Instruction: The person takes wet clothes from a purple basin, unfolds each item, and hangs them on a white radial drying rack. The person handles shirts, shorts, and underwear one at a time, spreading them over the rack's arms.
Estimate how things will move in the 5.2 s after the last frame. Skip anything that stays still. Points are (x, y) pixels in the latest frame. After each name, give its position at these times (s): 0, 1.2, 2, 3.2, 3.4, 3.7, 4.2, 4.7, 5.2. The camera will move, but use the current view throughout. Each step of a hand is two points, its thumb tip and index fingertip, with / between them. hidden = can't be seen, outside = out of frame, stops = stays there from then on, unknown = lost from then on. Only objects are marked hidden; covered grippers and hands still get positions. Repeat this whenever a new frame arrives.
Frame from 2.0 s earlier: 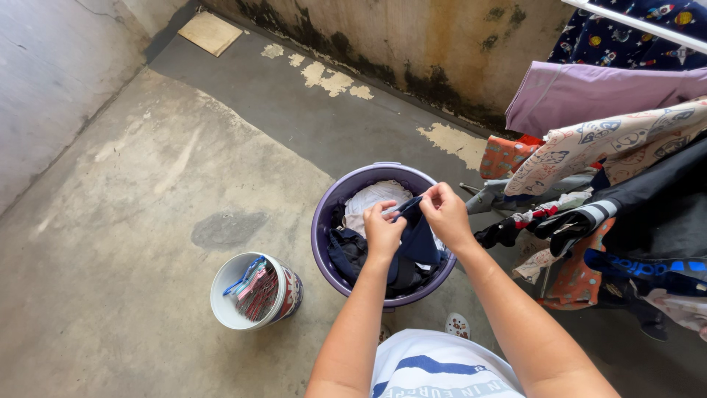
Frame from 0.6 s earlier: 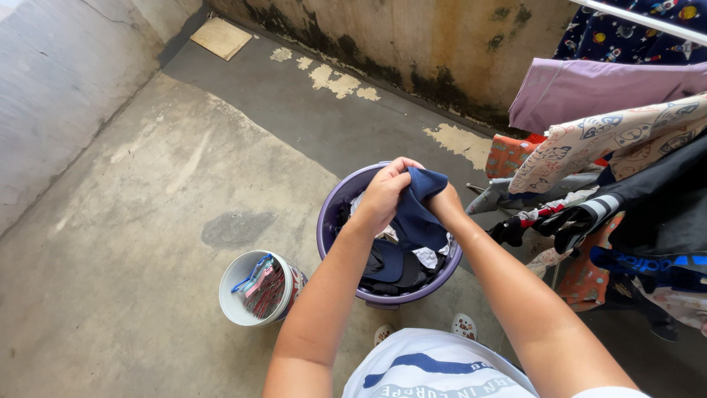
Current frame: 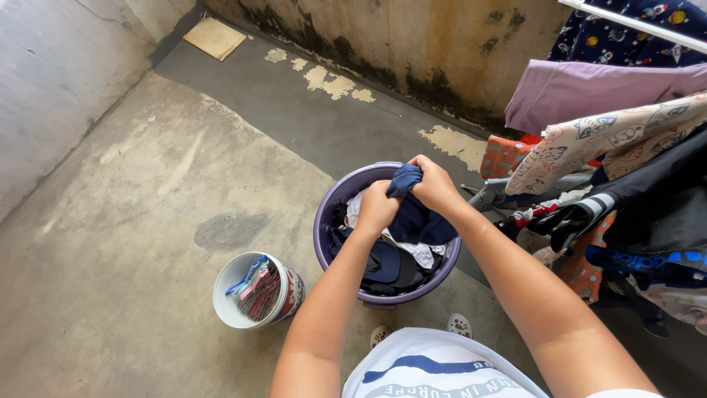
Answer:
small navy blue shirt: (418, 212) (405, 209) (411, 212) (431, 155) (434, 153) (406, 183) (412, 196) (439, 214) (416, 211)
left hand: (402, 193)/(402, 186) (395, 187)/(402, 184) (394, 177)/(420, 186) (356, 187)/(344, 182) (350, 177)/(342, 171) (381, 171)/(382, 162) (397, 180)/(397, 170) (423, 204)/(417, 194) (410, 175)/(421, 174)
right hand: (410, 182)/(409, 169) (420, 194)/(426, 180) (426, 183)/(427, 176) (532, 77)/(528, 86) (558, 81)/(550, 88) (470, 148)/(472, 137) (437, 182)/(440, 179) (430, 176)/(425, 173) (432, 173)/(431, 172)

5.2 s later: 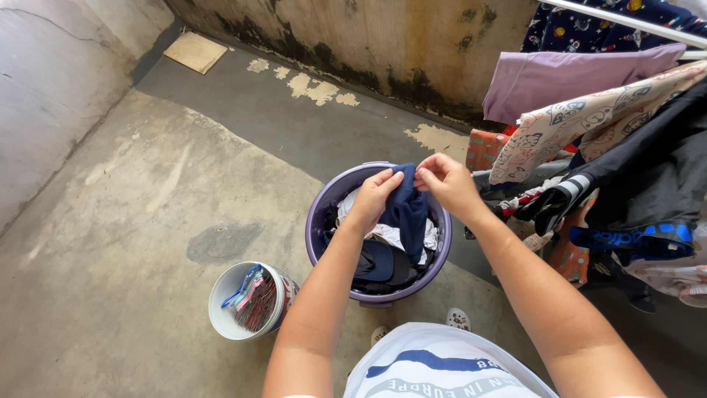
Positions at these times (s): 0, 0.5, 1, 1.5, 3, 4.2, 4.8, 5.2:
small navy blue shirt: (408, 210) (421, 203) (372, 207) (377, 174) (488, 26) (575, 0) (584, 0) (611, 12)
left hand: (400, 176)/(410, 174) (419, 186)/(429, 175) (359, 187)/(355, 167) (356, 217)/(351, 213) (431, 24)/(431, 24) outside outside (602, 0)/outside
right hand: (421, 172)/(419, 171) (409, 184)/(405, 187) (406, 148)/(406, 151) (415, 102)/(425, 93) outside outside (704, 2)/(694, 1) (691, 9)/(690, 4)

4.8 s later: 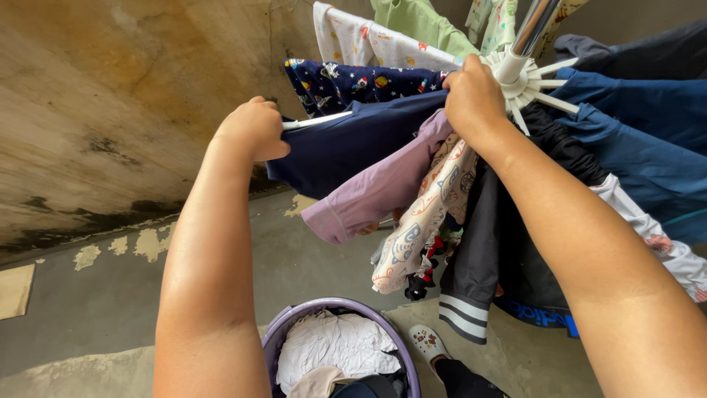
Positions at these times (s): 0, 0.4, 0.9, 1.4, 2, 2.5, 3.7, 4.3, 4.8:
small navy blue shirt: (353, 138) (386, 135) (354, 183) stops
black cap: (384, 387) (384, 387) (384, 387) (384, 387) (381, 375) outside outside outside hidden
left hand: (280, 150)/(271, 140) (369, 124)/(368, 116) (333, 184)/(332, 149) (262, 370)/(242, 357) outside outside outside/(248, 392) (133, 348)/(223, 264) unknown
right hand: (456, 90)/(446, 90) (451, 105)/(447, 100) (377, 169)/(373, 163) (297, 360)/(293, 355) (365, 374)/(364, 346) (336, 393)/(340, 386) outside outside unknown

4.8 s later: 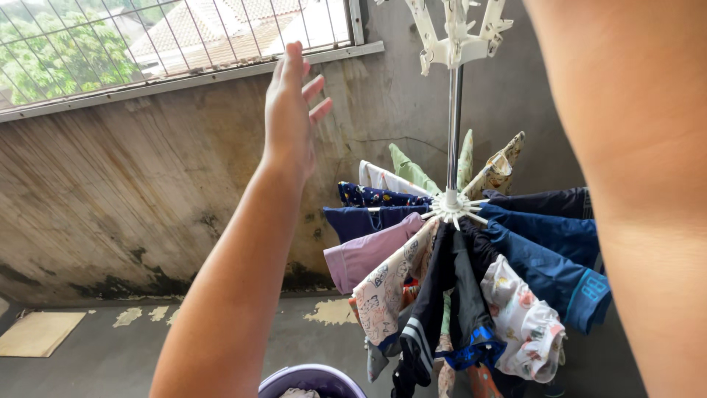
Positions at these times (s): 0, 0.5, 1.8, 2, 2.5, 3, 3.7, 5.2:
black cap: (377, 144) outside hidden hidden hidden hidden hidden (569, 51)
left hand: (291, 50)/(292, 46) (410, 5)/(398, 4) (280, 294)/(262, 280) (262, 369)/(251, 361) outside outside outside outside

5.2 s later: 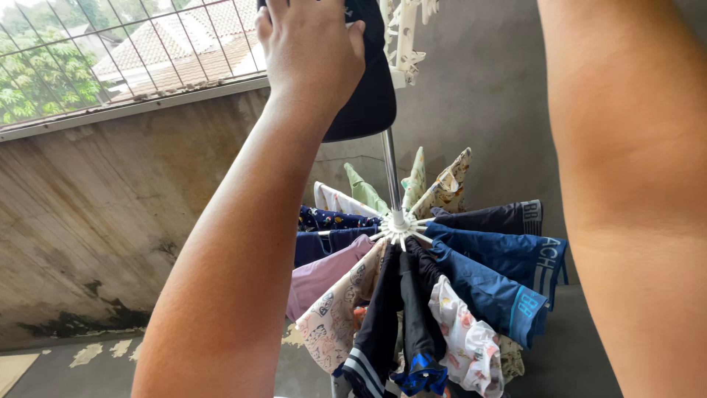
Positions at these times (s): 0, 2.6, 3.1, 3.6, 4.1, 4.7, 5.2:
beige cap: outside outside outside outside outside outside (262, 383)
left hand: (355, 28)/outside (235, 198)/(219, 182) outside outside outside outside (193, 394)/(197, 387)

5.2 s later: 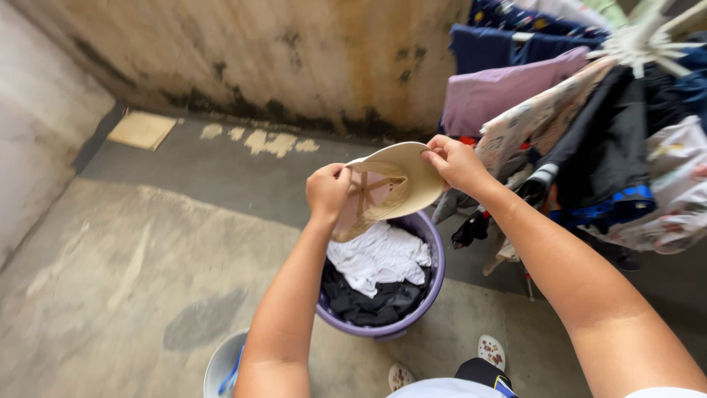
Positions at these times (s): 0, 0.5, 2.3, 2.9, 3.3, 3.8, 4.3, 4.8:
beige cap: (384, 188) (408, 76) hidden hidden hidden hidden hidden hidden
purple laundry basin: (378, 269) (378, 269) (378, 269) (378, 269) (378, 269) (356, 274) (364, 270) (328, 259)
left hand: (346, 166)/(346, 164) (353, 39)/(352, 39) outside (341, 211)/(321, 187) (332, 285)/(313, 274) (334, 340)/(311, 349) (329, 333)/(323, 342) (295, 320)/(289, 330)
right hand: (424, 159)/(426, 159) (472, 17)/(456, 13) unknown

